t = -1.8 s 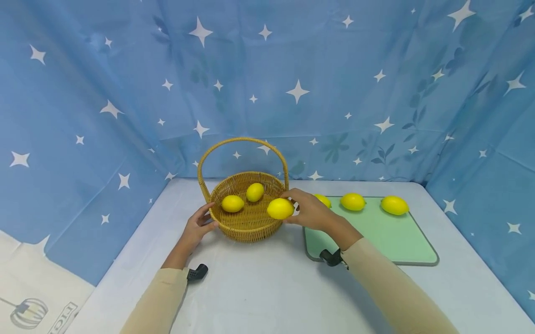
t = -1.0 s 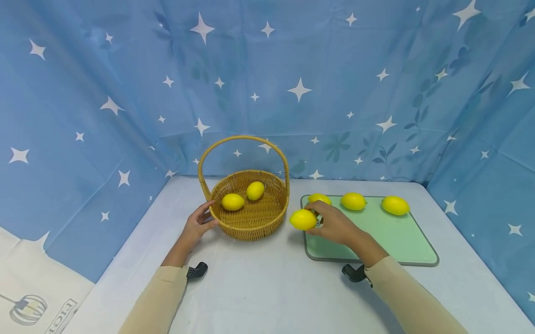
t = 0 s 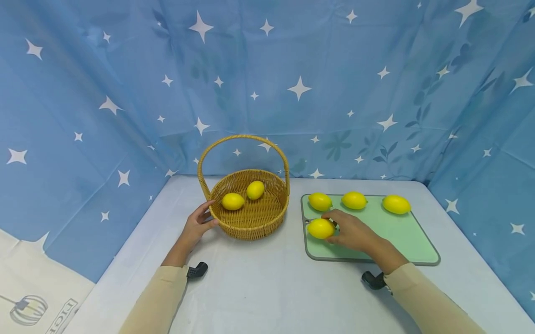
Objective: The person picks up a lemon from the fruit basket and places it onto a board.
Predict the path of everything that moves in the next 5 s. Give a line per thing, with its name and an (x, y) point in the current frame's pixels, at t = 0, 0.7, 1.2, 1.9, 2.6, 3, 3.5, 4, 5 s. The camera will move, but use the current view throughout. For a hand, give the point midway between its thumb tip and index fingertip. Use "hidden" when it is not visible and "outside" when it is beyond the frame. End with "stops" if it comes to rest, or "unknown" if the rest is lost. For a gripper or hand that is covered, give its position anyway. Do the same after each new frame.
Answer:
right hand: (328, 230) (331, 234) (331, 235) (327, 232) (329, 234) (324, 230) (325, 235) (316, 223) (269, 208)

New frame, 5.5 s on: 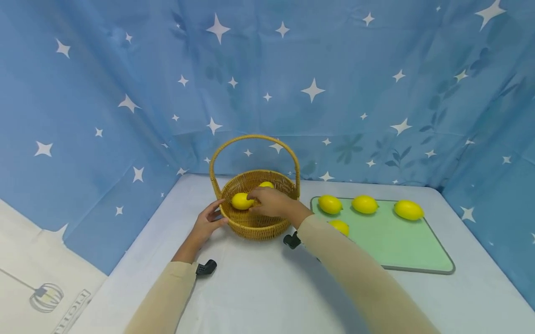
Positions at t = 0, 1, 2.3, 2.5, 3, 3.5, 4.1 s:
yellow lemon: (242, 201) (238, 201) (247, 209) (251, 210) (258, 209) (266, 208) (278, 205)
right hand: (252, 206) (239, 203) (249, 209) (252, 209) (260, 210) (268, 209) (281, 208)

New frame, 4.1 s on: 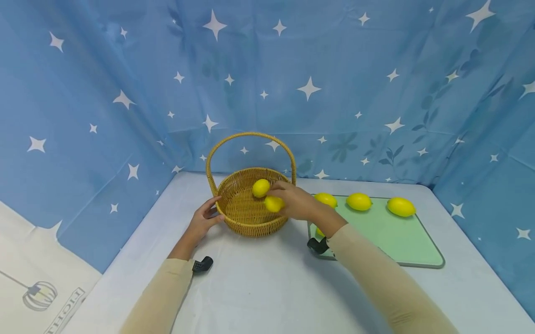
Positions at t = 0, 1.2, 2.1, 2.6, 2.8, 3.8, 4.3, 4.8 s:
yellow lemon: (274, 202) (302, 201) (324, 205) (336, 208) (341, 209) (361, 219) (364, 224) (366, 227)
right hand: (277, 205) (305, 204) (327, 207) (340, 210) (343, 210) (364, 221) (368, 226) (370, 228)

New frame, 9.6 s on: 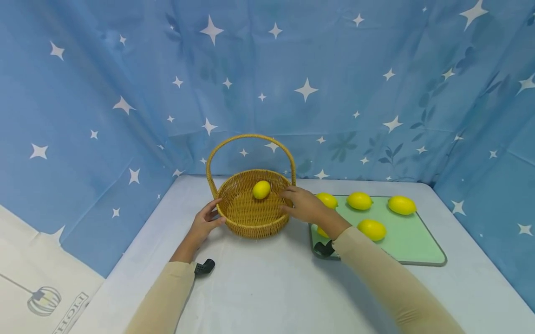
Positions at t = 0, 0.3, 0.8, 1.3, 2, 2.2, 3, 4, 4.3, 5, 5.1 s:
yellow lemon: (262, 190) (262, 190) (262, 190) (262, 190) (260, 191) (259, 192) (259, 200) (258, 203) (257, 201) (264, 199) (265, 198)
right hand: (282, 203) (277, 202) (270, 201) (265, 199) (261, 193) (263, 193) (261, 197) (262, 204) (261, 202) (268, 200) (268, 199)

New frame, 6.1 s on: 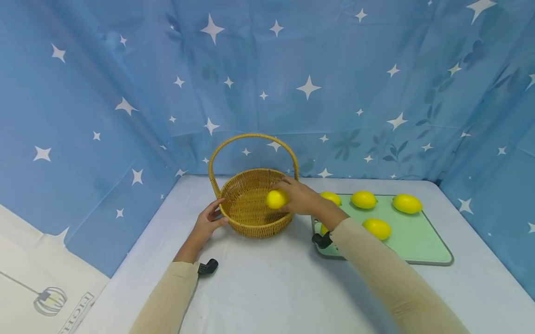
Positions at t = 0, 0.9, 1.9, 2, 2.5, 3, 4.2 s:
yellow lemon: (277, 199) (296, 199) (325, 201) (328, 202) (345, 201) (363, 201) (400, 213)
right hand: (279, 201) (298, 201) (328, 204) (332, 204) (349, 203) (367, 203) (404, 216)

